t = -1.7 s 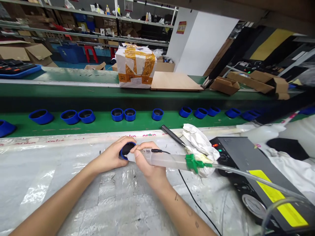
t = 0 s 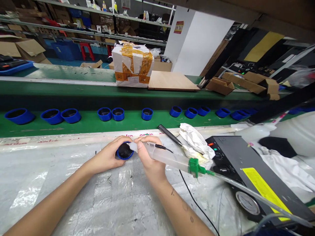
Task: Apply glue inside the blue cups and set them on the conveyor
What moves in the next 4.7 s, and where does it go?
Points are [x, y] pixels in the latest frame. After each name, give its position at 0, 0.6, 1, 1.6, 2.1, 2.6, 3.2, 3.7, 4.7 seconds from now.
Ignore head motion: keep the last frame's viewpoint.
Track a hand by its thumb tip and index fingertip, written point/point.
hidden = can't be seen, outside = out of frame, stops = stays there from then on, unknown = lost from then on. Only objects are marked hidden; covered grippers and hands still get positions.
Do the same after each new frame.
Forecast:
blue cup: [125, 151] [122, 149] [49, 121] [31, 123] outside stops
blue cup: [52, 116] [52, 116] [52, 116] [29, 111] [109, 128] [125, 149] stops
clear glue syringe with green cap: [169, 159] [172, 158] [175, 157] [171, 156] [177, 163] [170, 161] [173, 160] [174, 160] [170, 162]
left hand: [124, 158]/[134, 144] [125, 158]/[134, 144] [65, 126]/[53, 116] [48, 114]/[45, 119] [111, 138]/[112, 134] [122, 157]/[134, 141] stops
right hand: [138, 143]/[140, 142] [144, 142]/[145, 141] [147, 141]/[150, 139] [145, 142]/[146, 142] [148, 144]/[149, 143] [143, 143]/[144, 142] [146, 144]/[146, 144] [146, 146]/[146, 145] [140, 151]/[140, 153]

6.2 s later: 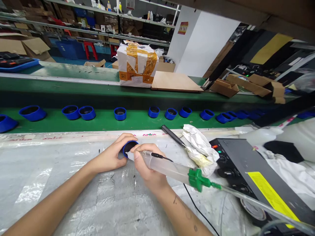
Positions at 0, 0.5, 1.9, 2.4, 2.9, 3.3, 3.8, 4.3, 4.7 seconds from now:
blue cup: [130, 149] [131, 150] [124, 144] [33, 116] outside stops
blue cup: [70, 112] [70, 112] [70, 112] [70, 112] [44, 105] [127, 152] stops
clear glue syringe with green cap: [166, 167] [168, 169] [186, 168] [179, 165] [178, 167] [177, 164] [175, 163] [176, 164] [174, 165]
left hand: [128, 156]/[139, 142] [127, 156]/[139, 143] [128, 149]/[131, 135] [55, 118]/[42, 111] [72, 112]/[66, 116] [133, 161]/[136, 141] [134, 166]/[139, 144] [135, 163]/[137, 144] [136, 163]/[137, 145]
right hand: [134, 153]/[135, 152] [136, 152]/[137, 150] [154, 145]/[154, 143] [151, 146]/[150, 145] [149, 148]/[149, 146] [147, 147]/[148, 146] [146, 146]/[146, 146] [146, 148]/[146, 149] [145, 151]/[144, 153]

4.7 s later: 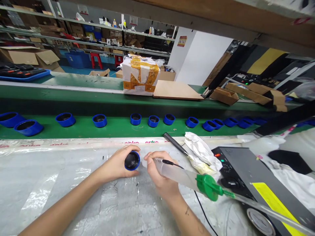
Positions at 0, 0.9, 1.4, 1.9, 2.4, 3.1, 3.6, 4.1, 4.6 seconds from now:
blue cup: [132, 161] [132, 161] [131, 161] [131, 161] [132, 161] [134, 161] [135, 162] [134, 160] [67, 122]
clear glue syringe with green cap: [177, 174] [173, 174] [171, 174] [168, 173] [168, 172] [169, 169] [172, 169] [176, 168] [185, 174]
left hand: [139, 171]/[140, 152] [138, 171]/[140, 154] [135, 171]/[141, 155] [137, 172]/[141, 156] [138, 172]/[141, 154] [141, 170]/[141, 153] [139, 172]/[141, 152] [137, 172]/[141, 153] [81, 125]/[71, 117]
right hand: [148, 159]/[148, 160] [144, 164]/[144, 167] [141, 164]/[140, 168] [138, 163]/[137, 165] [137, 162]/[136, 162] [138, 156]/[139, 156] [143, 153]/[143, 152] [148, 152]/[148, 152] [154, 153]/[154, 151]

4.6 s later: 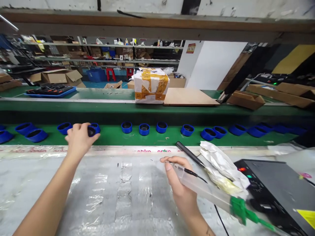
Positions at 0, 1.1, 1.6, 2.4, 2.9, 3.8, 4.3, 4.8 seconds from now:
blue cup: [90, 132] [80, 136] stops
blue cup: [95, 128] [146, 165] stops
clear glue syringe with green cap: [202, 189] [196, 183] [196, 185] [197, 186] [195, 189] [189, 189] stops
left hand: [99, 133]/[92, 127] [146, 172]/[153, 156] [145, 173]/[153, 157] [145, 172]/[153, 157] [145, 173]/[154, 159] [145, 174]/[155, 160] stops
right hand: [167, 163]/[167, 161] [165, 162]/[166, 161] [163, 162]/[165, 161] [165, 164]/[166, 163] [163, 167]/[163, 168] [157, 173]/[157, 176] [154, 169]/[154, 172] [153, 168]/[154, 168]

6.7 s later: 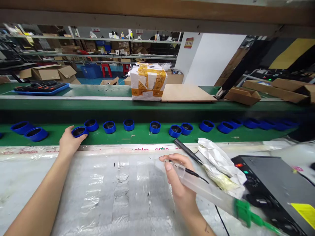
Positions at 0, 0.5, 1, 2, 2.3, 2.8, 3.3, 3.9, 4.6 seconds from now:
blue cup: [79, 133] [71, 135] stops
blue cup: [91, 125] [102, 127] [139, 163] [140, 166] [140, 165] [140, 166] [140, 166] [140, 167] [139, 169]
clear glue syringe with green cap: [203, 189] [197, 188] [195, 185] [193, 185] [191, 183] [189, 184] [183, 187] [182, 189] [183, 186]
left hand: [88, 131]/[80, 125] [108, 131]/[108, 133] [144, 176]/[147, 157] [143, 173]/[149, 163] [143, 173]/[148, 162] [144, 173]/[148, 162] [145, 175]/[148, 163] stops
right hand: [167, 161]/[167, 158] [164, 163]/[163, 160] [158, 167]/[159, 162] [158, 164]/[158, 163] [157, 166]/[157, 166] [154, 170]/[154, 171] [148, 175]/[147, 176] [144, 174]/[144, 172] [146, 169]/[147, 166]

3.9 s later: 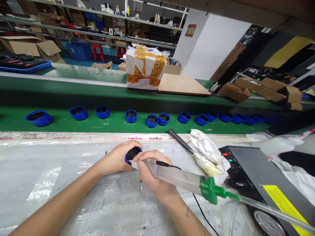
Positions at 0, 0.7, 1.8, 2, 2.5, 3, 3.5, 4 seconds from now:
blue cup: [133, 155] [132, 157] [129, 150] [89, 120] [54, 120] stops
blue cup: [102, 112] [102, 112] [102, 112] [102, 112] [88, 108] [128, 146] [132, 151] [135, 151]
clear glue syringe with green cap: [175, 176] [177, 173] [187, 175] [191, 175] [189, 174] [186, 173] [182, 169] [183, 169]
left hand: [137, 164]/[142, 153] [138, 164]/[143, 153] [132, 155]/[135, 141] [99, 125]/[93, 115] [91, 116]/[89, 111] [128, 151]/[136, 137] [134, 160]/[141, 143] [134, 160]/[140, 143]
right hand: [137, 162]/[137, 161] [140, 157]/[141, 154] [153, 152]/[154, 146] [156, 152]/[157, 147] [158, 150]/[157, 147] [155, 152]/[155, 149] [151, 149]/[154, 148] [153, 149]/[154, 149]

